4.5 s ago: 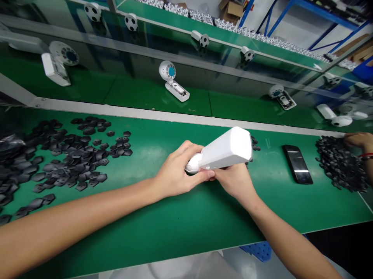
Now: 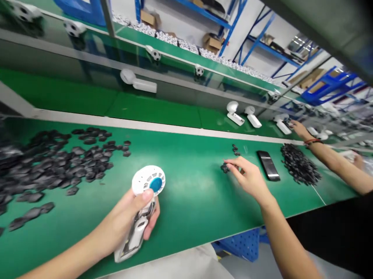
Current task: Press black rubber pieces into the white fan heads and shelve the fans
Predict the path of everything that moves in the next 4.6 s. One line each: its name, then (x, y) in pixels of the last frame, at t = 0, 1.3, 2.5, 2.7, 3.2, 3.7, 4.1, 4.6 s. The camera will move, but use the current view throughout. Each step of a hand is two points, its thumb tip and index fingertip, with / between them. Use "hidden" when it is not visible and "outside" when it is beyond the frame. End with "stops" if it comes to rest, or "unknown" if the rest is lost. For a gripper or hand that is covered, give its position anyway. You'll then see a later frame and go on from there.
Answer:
white handheld fan: (142, 208) (189, 175) (188, 172) (184, 165) (184, 164) (186, 166) (178, 167) (179, 168)
handful of black rubber pieces: (226, 167) (228, 161) (231, 161) stops
black rubber piece: hidden hidden (226, 155) (222, 148) (192, 153) (196, 155) (188, 155) hidden
left hand: (153, 189)/(154, 212) (206, 164)/(199, 170) (198, 154)/(196, 161) (196, 149)/(189, 147) (193, 147)/(187, 141) (201, 156)/(191, 143) (198, 157)/(191, 144) (199, 160)/(195, 147)
right hand: (228, 166)/(224, 163) (225, 164)/(220, 161) (229, 155)/(226, 155) (224, 148)/(220, 151) (192, 155)/(196, 157) (200, 155)/(200, 157) (219, 156)/(218, 154) (216, 155)/(219, 155)

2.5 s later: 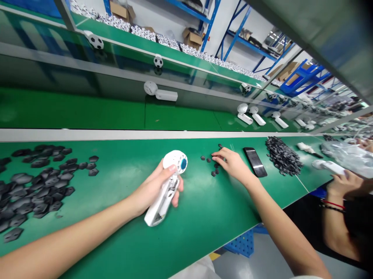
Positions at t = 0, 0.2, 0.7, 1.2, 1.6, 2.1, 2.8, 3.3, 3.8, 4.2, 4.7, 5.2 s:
white handheld fan: (167, 186) (163, 178) (163, 177) (166, 178) (157, 181) (158, 183) (172, 161) (176, 165) (169, 161) (147, 158) (155, 151) (158, 156)
black rubber piece: (212, 157) (206, 151) (171, 163) (177, 164) (168, 165) hidden hidden hidden hidden hidden hidden hidden
black rubber piece: hidden hidden hidden hidden (203, 157) (204, 158) (187, 163) (182, 175) hidden hidden hidden hidden
left hand: (177, 165)/(177, 171) (174, 159)/(169, 156) (171, 157)/(167, 149) (181, 165)/(171, 151) (178, 167)/(172, 152) (179, 171)/(175, 155) (180, 172)/(175, 143) (193, 183)/(179, 149) (182, 169)/(176, 150) (158, 139)/(158, 137) (145, 134)/(149, 126) (156, 142)/(153, 131)
right hand: (215, 158)/(212, 157) (207, 151)/(205, 155) (171, 166)/(176, 167) (181, 163)/(182, 165) (204, 159)/(203, 157) (201, 159)/(205, 158) (186, 170)/(189, 168) (179, 177)/(190, 180) (214, 145)/(208, 151) (208, 161)/(209, 162) (195, 169)/(196, 168) (193, 166)/(193, 168)

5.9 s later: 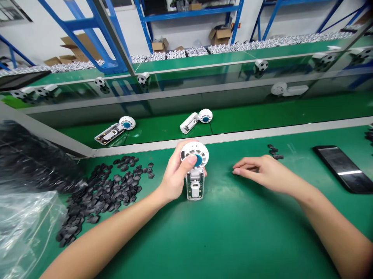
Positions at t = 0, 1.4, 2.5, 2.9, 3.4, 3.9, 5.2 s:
white handheld fan: (195, 168) (211, 166) (204, 162) (203, 162) (202, 161) (199, 161) (204, 151)
black rubber piece: hidden hidden hidden hidden hidden (237, 154) (217, 179)
left hand: (194, 156)/(197, 145) (222, 188)/(217, 158) (216, 184)/(214, 167) (219, 184)/(210, 166) (216, 183)/(209, 165) (214, 179)/(206, 161) (218, 189)/(220, 165)
right hand: (236, 172)/(234, 172) (227, 189)/(230, 187) (267, 143)/(262, 146) (271, 149)/(268, 145) (276, 145)/(273, 147) (240, 155)/(235, 153) (219, 183)/(220, 183)

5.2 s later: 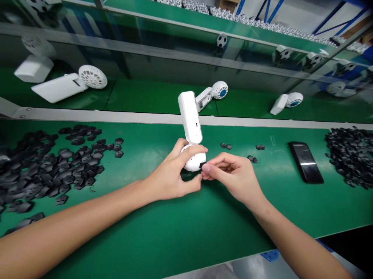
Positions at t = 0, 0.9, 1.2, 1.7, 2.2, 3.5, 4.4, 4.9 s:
white handheld fan: (191, 132) (194, 141) (194, 143) (196, 137) (191, 129) (210, 140) (227, 152) (224, 139)
black rubber piece: hidden hidden hidden (233, 141) (225, 145) (208, 168) hidden hidden
left hand: (200, 176)/(207, 151) (206, 170)/(205, 158) (202, 171)/(202, 164) (203, 171)/(203, 142) (200, 166)/(196, 143) (202, 179)/(204, 156) (213, 179)/(205, 158) (208, 177)/(204, 159)
right hand: (203, 170)/(205, 170) (226, 152)/(221, 146) (233, 146)/(230, 145) (239, 141)/(233, 137) (230, 143)/(225, 144) (210, 170)/(211, 172) (204, 173)/(206, 166) (209, 167)/(208, 172)

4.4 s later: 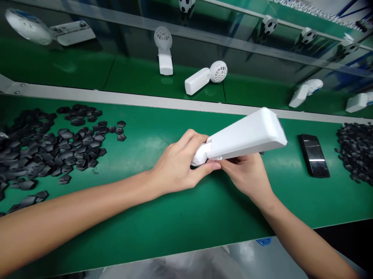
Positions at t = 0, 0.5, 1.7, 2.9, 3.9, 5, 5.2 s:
white handheld fan: (233, 141) (231, 127) (283, 70) stops
white handheld fan: (164, 50) (164, 50) (207, 45) hidden (190, 161) (185, 159) (184, 162)
black rubber piece: hidden hidden hidden (226, 134) (204, 144) hidden hidden
black rubber piece: hidden hidden hidden hidden hidden (240, 144) (234, 135)
left hand: (218, 167)/(211, 145) (214, 164)/(211, 146) (219, 183)/(215, 176) unknown
right hand: (210, 161)/(211, 154) (215, 154)/(213, 160) (189, 67)/(194, 58) (225, 135)/(230, 137) (204, 149)/(212, 152) (244, 143)/(239, 141) (232, 133)/(232, 133)

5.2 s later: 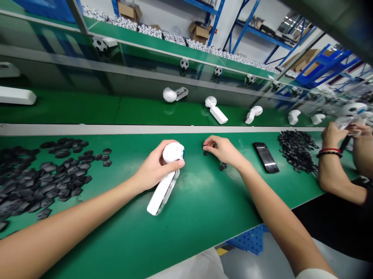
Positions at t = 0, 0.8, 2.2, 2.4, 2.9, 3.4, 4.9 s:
white handheld fan: (167, 176) (166, 172) (180, 157) (172, 147) (178, 154) (167, 147) (173, 149)
black rubber piece: (206, 149) (197, 148) (188, 165) hidden hidden hidden hidden
black rubber piece: hidden hidden hidden (206, 151) (202, 153) (199, 155) (185, 166)
left hand: (185, 161)/(180, 146) (181, 158)/(175, 148) (195, 172)/(185, 141) (184, 155)/(181, 141) (187, 170)/(186, 135) (178, 164)/(168, 138) (179, 170)/(178, 144)
right hand: (204, 148)/(204, 148) (200, 149)/(195, 148) (193, 162)/(193, 168) (215, 141)/(206, 145) (206, 154)/(207, 155) (200, 152)/(198, 156) (186, 171)/(188, 169)

